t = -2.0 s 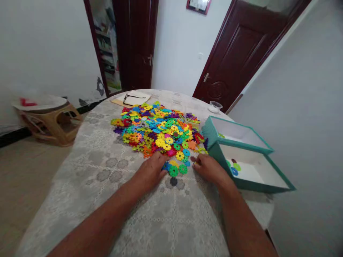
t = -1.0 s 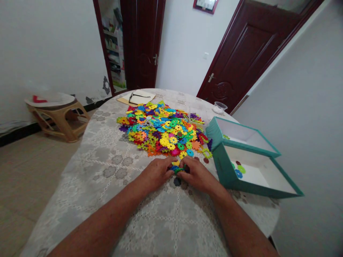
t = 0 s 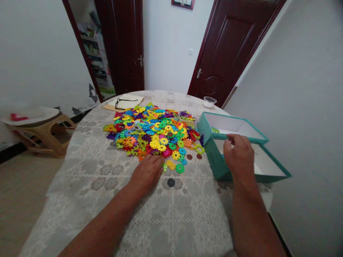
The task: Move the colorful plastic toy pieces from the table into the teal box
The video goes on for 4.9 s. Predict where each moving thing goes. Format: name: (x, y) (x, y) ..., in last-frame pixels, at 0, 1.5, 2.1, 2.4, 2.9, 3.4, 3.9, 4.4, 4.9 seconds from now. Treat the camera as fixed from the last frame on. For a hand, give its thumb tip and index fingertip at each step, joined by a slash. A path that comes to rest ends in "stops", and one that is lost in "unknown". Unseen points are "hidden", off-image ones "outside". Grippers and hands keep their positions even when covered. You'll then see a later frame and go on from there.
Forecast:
bunch of green and lime plastic discs: (179, 168) (170, 170) (207, 142) (216, 151) (230, 166) stops
left hand: (162, 168)/(166, 164) (160, 168)/(164, 166) (165, 167)/(167, 164) (165, 169)/(168, 165) (165, 168)/(167, 163) (163, 171)/(166, 165) (163, 173)/(166, 169) stops
right hand: (228, 141)/(226, 137) (172, 175)/(168, 169) (205, 144)/(207, 145) (225, 142)/(227, 135) (181, 162)/(186, 155) (174, 165)/(176, 161) (184, 164)/(183, 162) (183, 171)/(182, 169) (183, 162)/(181, 161)

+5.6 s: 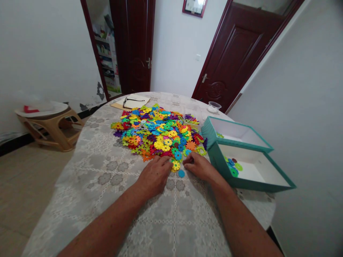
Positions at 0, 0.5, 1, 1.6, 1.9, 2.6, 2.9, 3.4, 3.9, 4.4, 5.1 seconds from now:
bunch of yellow, green and brown discs: (176, 165) (181, 166) (182, 166) (183, 165) (198, 150) hidden hidden hidden hidden hidden hidden
bunch of small blue and yellow discs: hidden hidden hidden (178, 175) (178, 175) (178, 175) (177, 176) (174, 173) (173, 173) (172, 173) (170, 175)
left hand: (167, 172)/(173, 170) (170, 177)/(178, 177) unknown
right hand: (187, 166)/(187, 163) (183, 172)/(181, 165) (183, 172)/(185, 167) (182, 169)/(184, 167) (197, 154)/(196, 150) (190, 172)/(186, 167) (186, 180)/(183, 176) (179, 179)/(176, 175) (174, 178)/(169, 173) (173, 178)/(167, 172) (172, 179)/(166, 174)

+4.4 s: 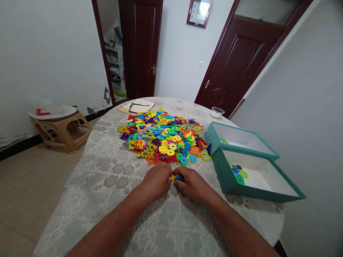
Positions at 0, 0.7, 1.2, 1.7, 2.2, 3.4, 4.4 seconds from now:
bunch of small blue and yellow discs: (176, 178) (175, 180) (184, 171) (216, 154) (247, 181) (247, 181) hidden
light blue plastic disc: (193, 158) (193, 158) (193, 158) (193, 158) (191, 161) (198, 170) hidden
left hand: (169, 178)/(170, 177) (168, 181)/(168, 179) (171, 186)/(170, 184) stops
right hand: (177, 183)/(172, 177) (177, 184)/(171, 179) (184, 174)/(181, 171) (215, 155)/(210, 147) (190, 162)/(188, 158) (193, 173)/(195, 170) (239, 151)/(233, 146)

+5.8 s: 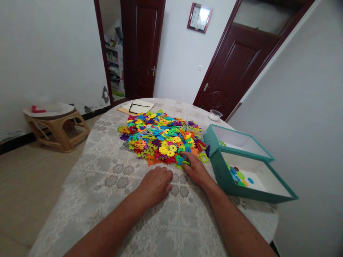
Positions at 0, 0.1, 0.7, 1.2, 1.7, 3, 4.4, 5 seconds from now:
small stack of blue and lime discs: (184, 157) (183, 158) (188, 159) (189, 159) (192, 158) (225, 159) hidden hidden
handful of blue and green flower discs: hidden hidden hidden hidden hidden hidden (195, 158) (188, 161)
right hand: (184, 164)/(181, 154) (184, 165)/(179, 155) (188, 160)/(187, 161) (186, 159)/(186, 159) (190, 158)/(191, 159) (223, 161)/(221, 158) (196, 158)/(194, 160) (187, 165)/(186, 157)

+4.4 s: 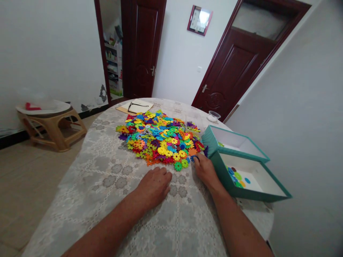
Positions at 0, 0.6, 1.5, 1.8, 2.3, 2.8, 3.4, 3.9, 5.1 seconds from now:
handful of blue and green flower discs: (194, 158) (187, 162) (183, 155) (186, 154) (189, 155) (232, 152) hidden hidden hidden
handful of green, blue and yellow discs: hidden hidden hidden hidden hidden hidden (184, 154) (191, 164) (189, 168)
right hand: (195, 158)/(193, 161) (186, 165)/(185, 157) (183, 157)/(183, 155) (184, 157)/(185, 156) (186, 157)/(188, 157) (230, 153)/(232, 152) (188, 158)/(181, 151) (189, 168)/(189, 163) (190, 172)/(185, 165)

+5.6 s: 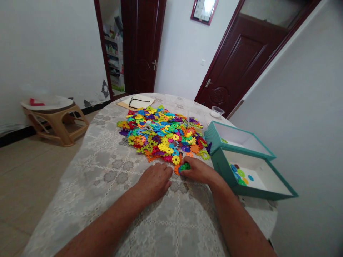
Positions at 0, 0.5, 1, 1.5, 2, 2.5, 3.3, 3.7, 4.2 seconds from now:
handful of green, blue and yellow discs: (185, 168) (183, 166) (178, 165) (223, 144) hidden hidden hidden hidden hidden
green flower disc: hidden hidden hidden (228, 148) (198, 175) (185, 165) (177, 163) (178, 159) (172, 166)
cluster of yellow flower discs: hidden hidden hidden (165, 147) (165, 147) (165, 147) (166, 157) stops
left hand: (169, 183)/(169, 179) (170, 181)/(171, 176) (168, 180)/(170, 174) (167, 175)/(168, 172) (161, 162)/(163, 159) (162, 163)/(165, 158) (165, 170)/(164, 169) (161, 166)/(164, 157) (161, 163)/(162, 162)
right hand: (184, 173)/(183, 168) (181, 171)/(180, 166) (179, 168)/(179, 166) (220, 146)/(220, 144) (234, 150)/(231, 146) (188, 168)/(184, 159) (175, 165)/(177, 165) (177, 162)/(176, 161) (173, 168)/(173, 169)

